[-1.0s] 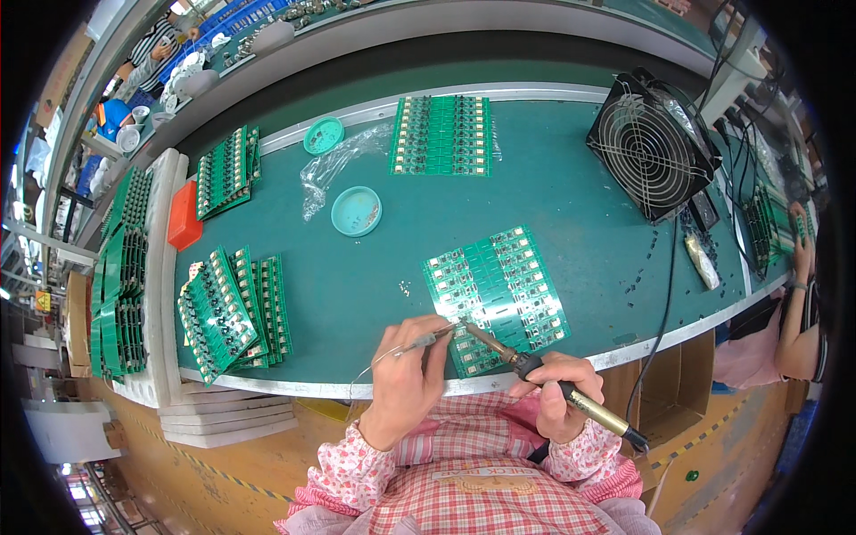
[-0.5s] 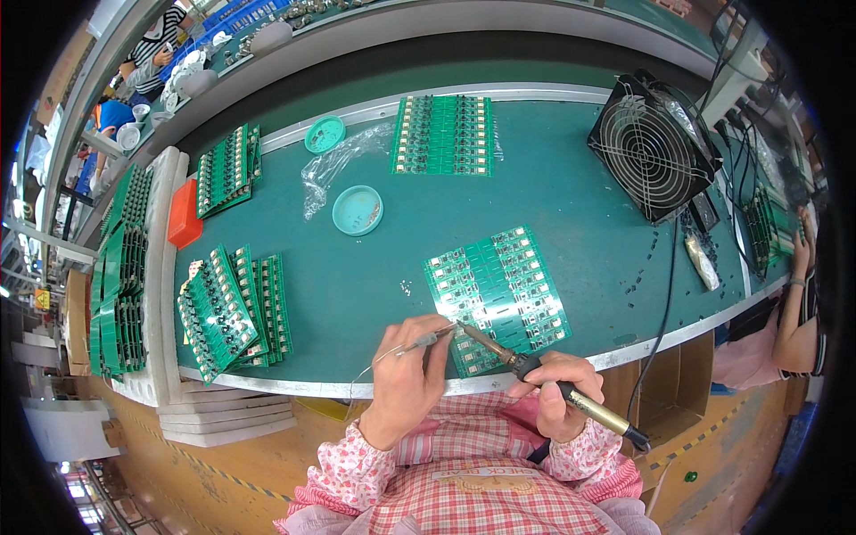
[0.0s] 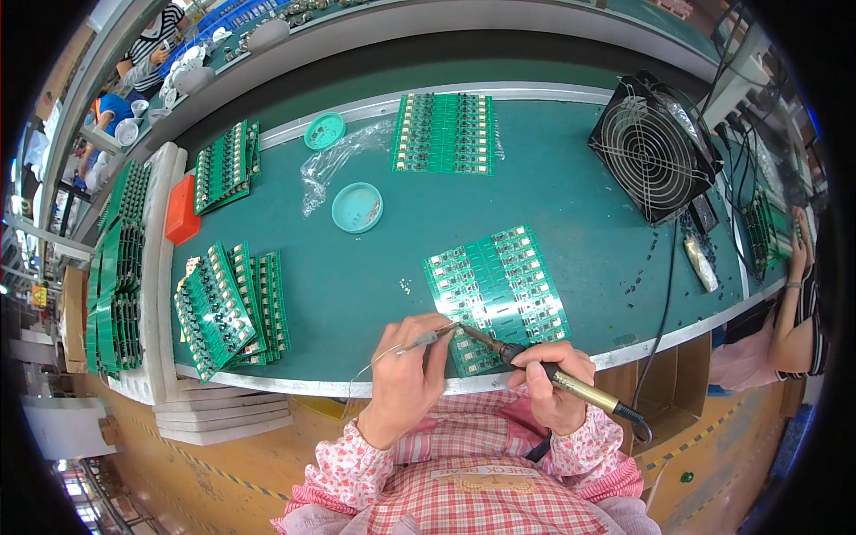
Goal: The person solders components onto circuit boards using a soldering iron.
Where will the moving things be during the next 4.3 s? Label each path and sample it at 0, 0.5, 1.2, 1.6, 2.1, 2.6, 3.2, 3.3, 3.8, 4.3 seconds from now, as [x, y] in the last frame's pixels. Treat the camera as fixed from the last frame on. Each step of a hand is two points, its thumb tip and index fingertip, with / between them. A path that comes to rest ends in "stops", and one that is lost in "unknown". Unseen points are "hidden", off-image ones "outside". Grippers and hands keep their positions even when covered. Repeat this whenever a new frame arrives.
soldering iron: [546, 369] [543, 370] [540, 360] [555, 375] [528, 324] [494, 335] [535, 302] [540, 311] [552, 311] [551, 308]
metal tweezers: [425, 338] [428, 338] [428, 335] [430, 337] [411, 333] [453, 375] [361, 311] [353, 294] [363, 298] [361, 293]
thin solder wire: [374, 361] [375, 361] [375, 359] [376, 360] [368, 353] [391, 379] [326, 338] [327, 318] stops
left hand: [441, 338]/[445, 325] [442, 337]/[445, 326] [442, 335]/[445, 323] [444, 336]/[445, 324] [433, 334]/[433, 325] [448, 379]/[460, 359] [399, 322]/[394, 311] [385, 302]/[379, 293] [384, 298]/[384, 289] [385, 292]/[383, 285]
right hand: [521, 365]/[521, 359] [520, 367]/[520, 360] [521, 361]/[520, 354] [532, 373]/[531, 366] [506, 343]/[510, 305] [479, 376]/[474, 359] [505, 339]/[509, 304] [512, 339]/[520, 299] [516, 346]/[530, 307] [515, 341]/[531, 303]

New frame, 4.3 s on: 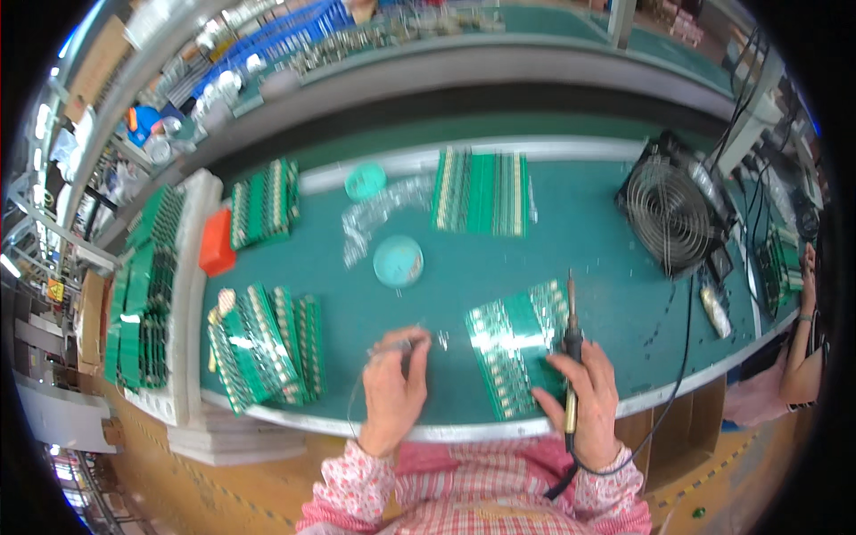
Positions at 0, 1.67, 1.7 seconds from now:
soldering iron: [572, 364] [593, 400] [593, 399]
metal tweezers: [399, 346] [453, 399] [453, 399]
thin solder wire: [366, 366] [414, 415] [414, 415]
left hand: [421, 347]/[420, 341] [471, 397]/[474, 385] [471, 396]/[475, 385]
right hand: [538, 394]/[555, 360] [569, 392]/[579, 383] [570, 391]/[579, 382]

